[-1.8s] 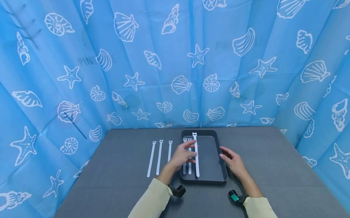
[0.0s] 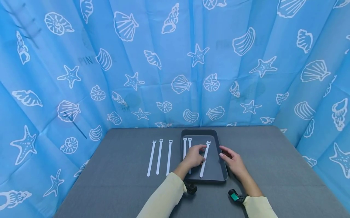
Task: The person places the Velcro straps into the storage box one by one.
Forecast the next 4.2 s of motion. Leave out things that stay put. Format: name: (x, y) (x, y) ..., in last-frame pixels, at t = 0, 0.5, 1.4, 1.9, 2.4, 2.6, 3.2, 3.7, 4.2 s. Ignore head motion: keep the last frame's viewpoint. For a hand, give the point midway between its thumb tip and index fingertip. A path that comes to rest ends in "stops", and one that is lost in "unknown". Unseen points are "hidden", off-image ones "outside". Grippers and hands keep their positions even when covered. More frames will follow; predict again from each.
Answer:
white Velcro strap: (205, 159) (205, 159) (209, 160) (213, 158) (216, 157) stops
left hand: (210, 153) (208, 156) (214, 160) (218, 159) (221, 158) (221, 158) (221, 160) (216, 153) (211, 151)

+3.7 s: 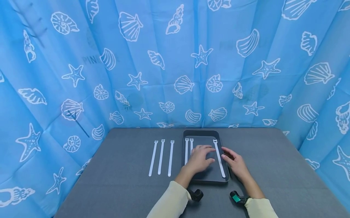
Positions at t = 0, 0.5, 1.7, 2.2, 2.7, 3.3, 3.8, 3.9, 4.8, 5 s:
left hand: (219, 154) (213, 152) (184, 155) (172, 155) (162, 151) (158, 150) (155, 149) (155, 149) (158, 151) (158, 150)

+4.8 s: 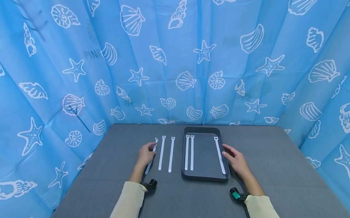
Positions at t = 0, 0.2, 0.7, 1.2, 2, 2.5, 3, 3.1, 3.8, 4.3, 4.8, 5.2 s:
white Velcro strap: (152, 156) (152, 157) (153, 155) (159, 155) (168, 154) (177, 154) (184, 155) (185, 155) (197, 151) (208, 153) (211, 155) (211, 156)
left hand: (159, 147) (159, 147) (159, 144) (164, 143) (173, 142) (182, 143) (189, 145) (190, 145) (201, 144) (212, 148) (216, 152) (216, 154)

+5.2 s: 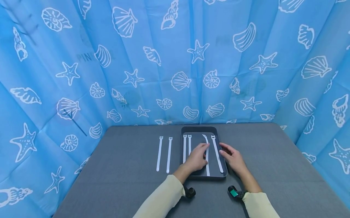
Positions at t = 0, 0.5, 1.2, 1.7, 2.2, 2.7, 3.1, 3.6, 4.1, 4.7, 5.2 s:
left hand: (213, 153) (212, 156) (214, 161) (216, 158) (218, 157) (218, 157) (218, 156) (207, 152) (193, 152) (166, 148) (164, 148)

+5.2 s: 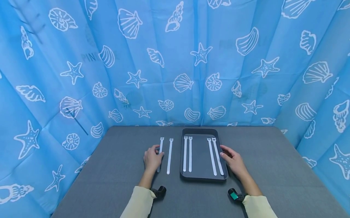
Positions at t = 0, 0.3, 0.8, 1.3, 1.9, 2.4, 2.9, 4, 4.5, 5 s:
white Velcro strap: (160, 154) (160, 155) (160, 155) (159, 155) (160, 155) (159, 158) (161, 157) (179, 152) (185, 151) (195, 149)
left hand: (165, 149) (165, 149) (164, 150) (163, 150) (162, 151) (165, 150) (166, 148) (184, 144) (192, 143) (201, 141)

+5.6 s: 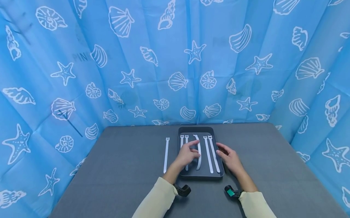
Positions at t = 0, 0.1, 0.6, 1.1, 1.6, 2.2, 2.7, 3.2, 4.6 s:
left hand: (203, 147) (204, 149) (206, 152) (205, 152) (204, 153) (207, 161) (208, 161) (209, 160) (178, 146)

